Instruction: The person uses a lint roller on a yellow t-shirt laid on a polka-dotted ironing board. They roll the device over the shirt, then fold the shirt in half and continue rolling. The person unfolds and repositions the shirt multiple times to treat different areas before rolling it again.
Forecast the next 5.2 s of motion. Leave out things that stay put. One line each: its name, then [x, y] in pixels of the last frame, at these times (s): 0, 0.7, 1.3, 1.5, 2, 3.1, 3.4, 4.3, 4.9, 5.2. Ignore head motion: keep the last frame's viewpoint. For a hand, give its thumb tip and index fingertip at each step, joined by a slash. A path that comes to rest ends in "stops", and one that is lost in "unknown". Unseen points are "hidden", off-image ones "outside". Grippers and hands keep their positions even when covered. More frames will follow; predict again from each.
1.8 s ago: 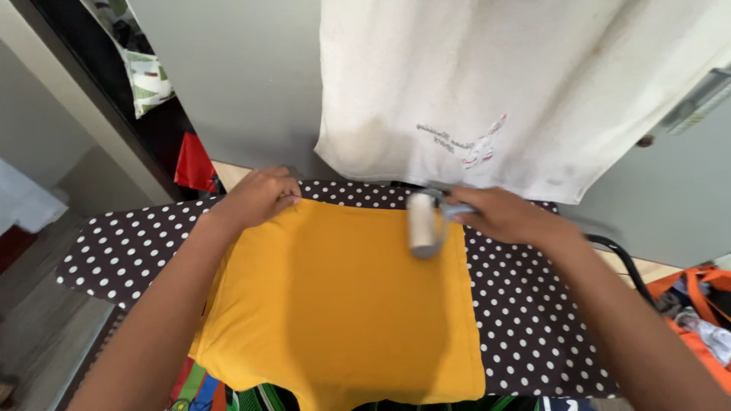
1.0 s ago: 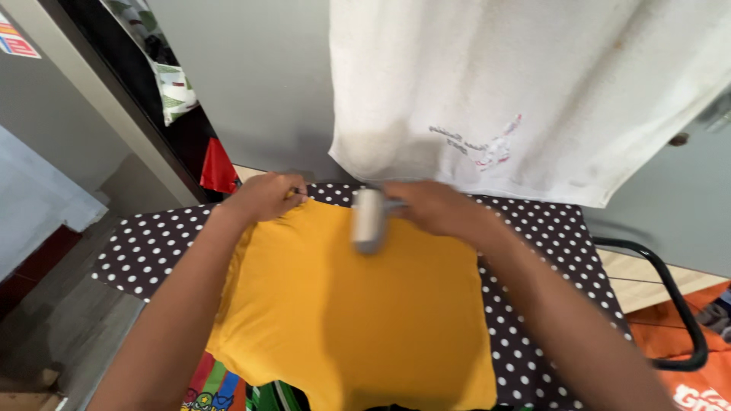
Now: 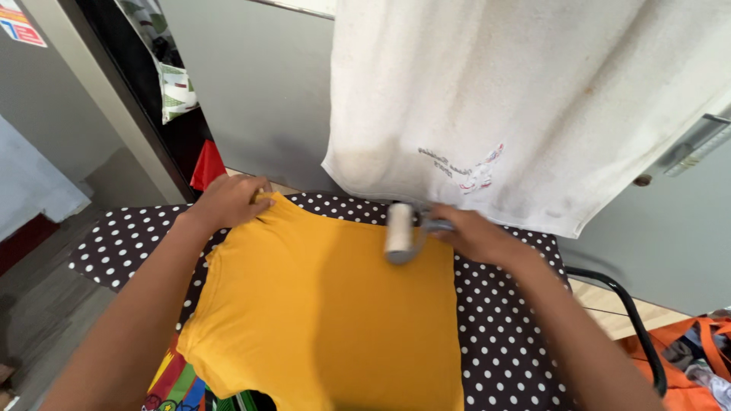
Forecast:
yellow t-shirt: [329, 311] [327, 298] [320, 285] [320, 287] [319, 293] [335, 291] [332, 294] [326, 305] stops
gray-handled lint roller: [408, 232] [264, 235] [218, 230] [244, 232] [219, 235] [204, 276] [221, 275] [260, 288] [494, 261] [520, 268]
left hand: [270, 203]/[264, 194] [263, 196]/[256, 185] [219, 299]/[199, 312] [215, 307]/[196, 326] [211, 310]/[193, 331] [216, 338]/[219, 323] [208, 342]/[204, 344] [195, 247]/[193, 244] [272, 203]/[261, 201] [279, 167]/[276, 158]
right hand: [434, 235]/[431, 222] [298, 235]/[289, 220] [257, 231]/[250, 216] [280, 232]/[268, 211] [255, 242]/[249, 224] [242, 281]/[230, 261] [254, 277]/[242, 256] [296, 291]/[280, 270] [519, 283]/[519, 270] [532, 292]/[557, 262]

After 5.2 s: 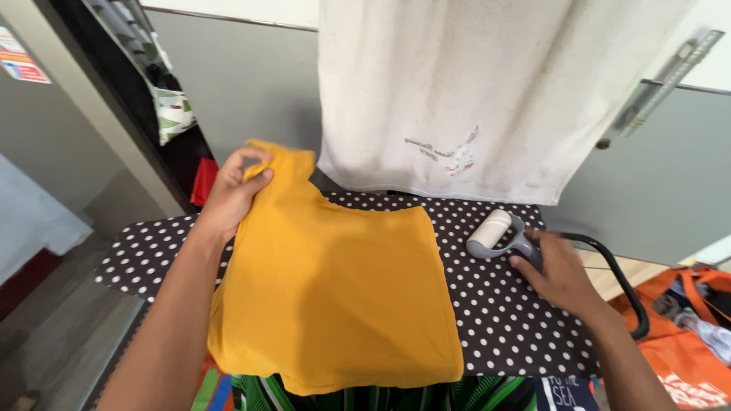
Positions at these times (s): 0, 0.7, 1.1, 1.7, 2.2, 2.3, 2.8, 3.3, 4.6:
yellow t-shirt: [333, 288] [317, 280] [293, 77] [324, 261] [349, 295] [357, 304] [323, 303] [341, 314] [294, 300]
left hand: [271, 173]/[267, 165] [243, 147]/[246, 114] outside [227, 349]/[258, 322] [221, 402]/[225, 398] outside [179, 342]/[190, 322] [240, 286]/[222, 288] [311, 216]/[300, 215]
right hand: [514, 256]/[533, 227] [373, 216]/[366, 198] [408, 53]/[425, 43] [438, 291]/[430, 279] [471, 373]/[469, 360] [480, 388]/[473, 380] [393, 289]/[391, 279] [343, 242]/[354, 235] [359, 242]/[363, 241]

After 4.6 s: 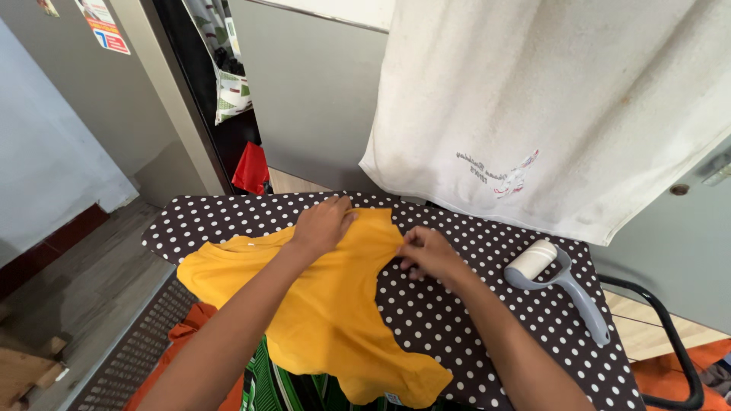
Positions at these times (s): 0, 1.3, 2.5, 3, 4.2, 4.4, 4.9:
yellow t-shirt: [326, 297] [323, 299] [321, 298] [318, 298] [314, 305] stops
left hand: [355, 215]/[344, 213] [389, 274]/[391, 262] [399, 263]/[396, 223] [392, 266]/[389, 217] [382, 283]/[369, 230] [385, 284]/[371, 229] [381, 282]/[361, 223]
right hand: [400, 250]/[403, 250] [402, 259]/[410, 262] [399, 274]/[402, 265] [378, 242]/[390, 213] [381, 252]/[397, 218] [381, 253]/[398, 218] [367, 241]/[384, 213]

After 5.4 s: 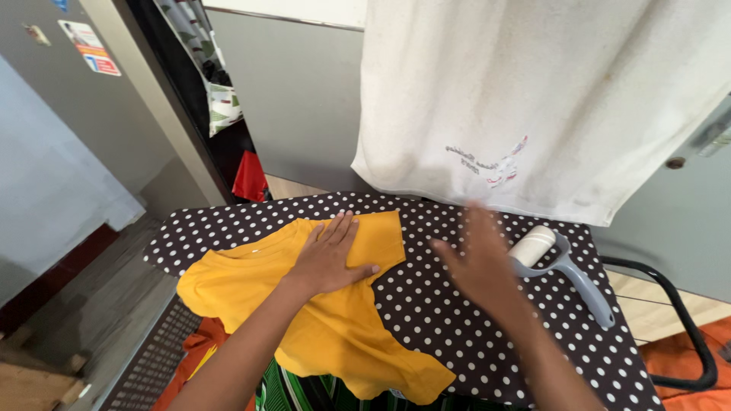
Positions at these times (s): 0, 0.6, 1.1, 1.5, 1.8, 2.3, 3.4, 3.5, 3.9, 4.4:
gray-handled lint roller: [548, 258] [478, 233] [402, 229] [381, 237] [388, 236] [383, 235] [367, 232] [360, 232] [371, 231] [374, 230]
left hand: [377, 270]/[352, 219] [331, 223]/[325, 213] [326, 221]/[322, 213] [323, 218]/[319, 216] stops
right hand: [440, 246]/[466, 210] [512, 247]/[517, 233] [415, 220]/[411, 215] [402, 227]/[398, 221] [411, 226]/[405, 221] [404, 227]/[400, 221] [390, 228]/[386, 220] [384, 229]/[380, 220] [394, 229]/[392, 219] [397, 226]/[395, 218]

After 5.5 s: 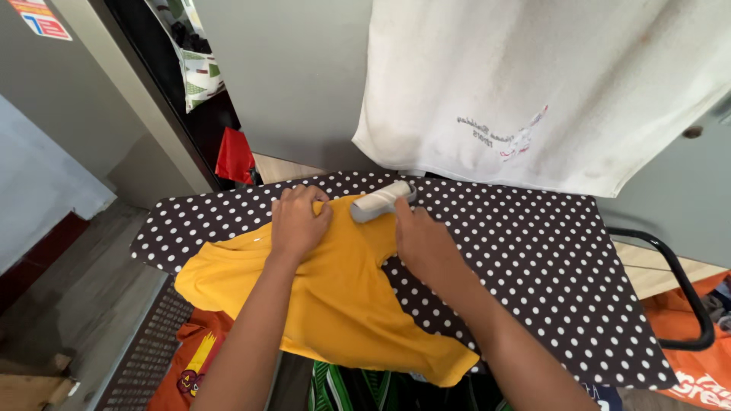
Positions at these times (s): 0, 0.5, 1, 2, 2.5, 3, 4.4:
gray-handled lint roller: [385, 202] [387, 205] [385, 199] [399, 225] [384, 206] [371, 190] [365, 185]
right hand: [402, 223]/[403, 210] [405, 229]/[404, 210] [399, 221]/[398, 202] [416, 259]/[415, 233] [400, 235]/[398, 211] [386, 215]/[386, 194] [380, 206]/[382, 186]

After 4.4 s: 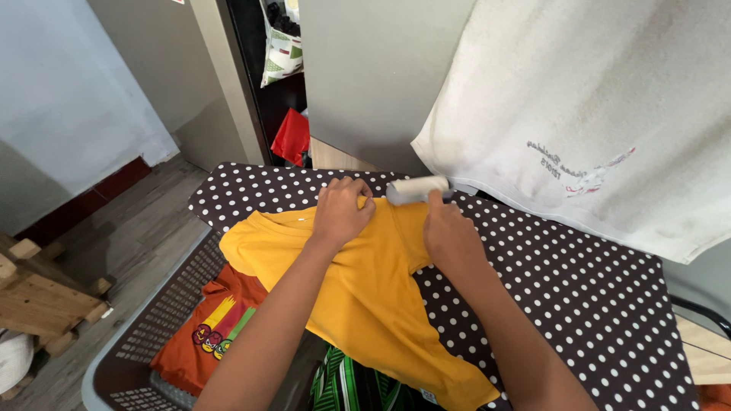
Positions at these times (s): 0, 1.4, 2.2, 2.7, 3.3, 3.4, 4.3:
gray-handled lint roller: [420, 192] [434, 219] [451, 258] [455, 257] [443, 229] [434, 213] [439, 217]
left hand: [369, 201]/[366, 199] [372, 199]/[367, 198] [445, 197]/[438, 184] [438, 193]/[419, 191] [400, 195]/[389, 186] [396, 192]/[382, 181] [356, 210]/[355, 198]
right hand: [432, 216]/[437, 197] [449, 249]/[456, 221] [461, 295]/[473, 266] [469, 293]/[478, 263] [458, 262]/[461, 234] [451, 239]/[454, 219] [453, 239]/[457, 225]

